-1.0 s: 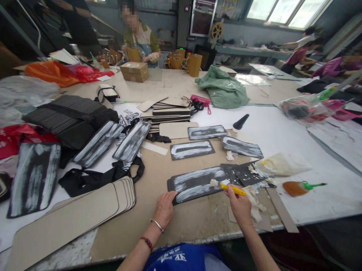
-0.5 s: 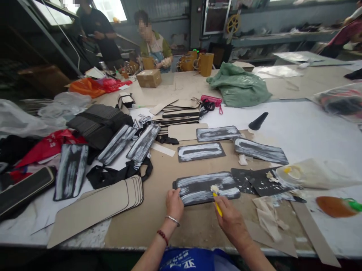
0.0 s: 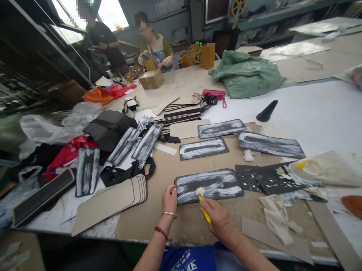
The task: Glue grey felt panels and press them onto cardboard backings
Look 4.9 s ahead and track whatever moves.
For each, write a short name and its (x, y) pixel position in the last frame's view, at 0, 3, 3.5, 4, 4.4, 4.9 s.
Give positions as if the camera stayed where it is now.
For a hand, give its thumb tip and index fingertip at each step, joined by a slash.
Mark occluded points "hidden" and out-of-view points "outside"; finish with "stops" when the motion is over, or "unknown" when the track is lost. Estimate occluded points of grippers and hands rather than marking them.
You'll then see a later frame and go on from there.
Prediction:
yellow-handled glue brush: (204, 205) (331, 170) (269, 176) (213, 182) (200, 179) (236, 184)
grey felt panel: (208, 186) hidden (56, 177) stops
right hand: (209, 210)/(199, 203) (332, 169)/(328, 169) unknown

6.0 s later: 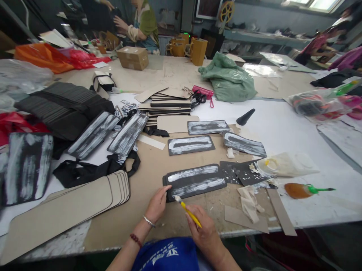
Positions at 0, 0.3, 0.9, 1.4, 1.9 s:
yellow-handled glue brush: (188, 211) (186, 207) (183, 208) (187, 205) (230, 178)
right hand: (193, 215)/(186, 205) (188, 211)/(181, 203) (185, 214)/(178, 206) (189, 207)/(183, 200) (231, 178)/(228, 177)

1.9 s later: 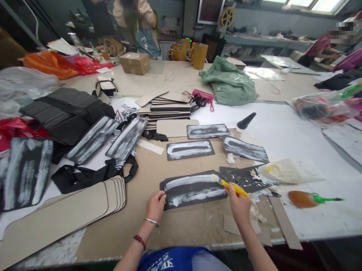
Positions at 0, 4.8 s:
yellow-handled glue brush: (228, 185) (202, 180)
grey felt panel: (195, 189) (61, 191)
left hand: (165, 196)/(166, 199) (166, 208)/(170, 197)
right hand: (229, 185)/(228, 184) (203, 178)/(203, 179)

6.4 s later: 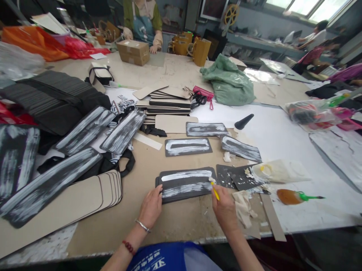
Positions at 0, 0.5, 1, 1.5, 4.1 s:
yellow-handled glue brush: (215, 191) (192, 197) (169, 189) (199, 186) (223, 188)
grey felt panel: (188, 184) (190, 183) (189, 183) (187, 184) (171, 110)
left hand: (160, 195)/(163, 187) (158, 188)/(160, 186) (161, 190)/(160, 197) (160, 192)/(159, 197) (155, 153)/(155, 154)
right hand: (213, 192)/(211, 187) (192, 201)/(187, 194) (173, 194)/(165, 187) (201, 188)/(200, 185) (227, 189)/(224, 189)

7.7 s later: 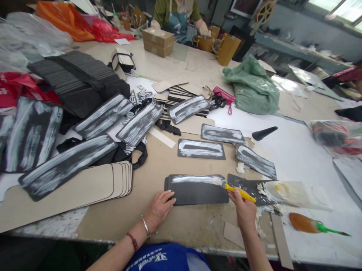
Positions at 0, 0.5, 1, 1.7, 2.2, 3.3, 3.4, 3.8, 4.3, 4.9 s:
yellow-handled glue brush: (234, 190) (187, 185) (243, 193) (194, 206) (246, 210) (187, 193) (193, 194) (198, 186) (230, 199) (209, 205)
left hand: (170, 204)/(176, 201) (170, 204)/(176, 201) (171, 204)/(176, 201) (166, 196)/(173, 191) (166, 199)/(174, 193) (162, 207)/(171, 200) (162, 208)/(171, 200) (161, 208)/(171, 200) (162, 208)/(171, 200) (163, 186)/(167, 176)
right hand: (235, 188)/(233, 188) (189, 184)/(186, 183) (246, 193)/(243, 192) (198, 207)/(196, 204) (249, 212)/(246, 210) (191, 193)/(189, 191) (194, 193)/(193, 191) (197, 185)/(196, 184) (232, 197)/(229, 196) (210, 213)/(205, 200)

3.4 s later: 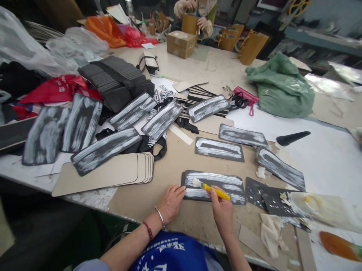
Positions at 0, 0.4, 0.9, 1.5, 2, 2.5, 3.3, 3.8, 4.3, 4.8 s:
yellow-handled glue brush: (210, 190) (216, 183) (249, 201) (226, 204) stops
left hand: (179, 198)/(188, 193) (178, 199)/(188, 193) (179, 199)/(188, 194) (180, 179)/(184, 171) (187, 178)/(189, 175) (190, 179)/(190, 169) (180, 177)/(187, 173) (183, 176)/(188, 176) (189, 175)/(189, 174) (189, 177)/(188, 176)
right hand: (212, 189)/(210, 187) (215, 182)/(213, 181) (252, 200)/(248, 198) (227, 212)/(222, 198) stops

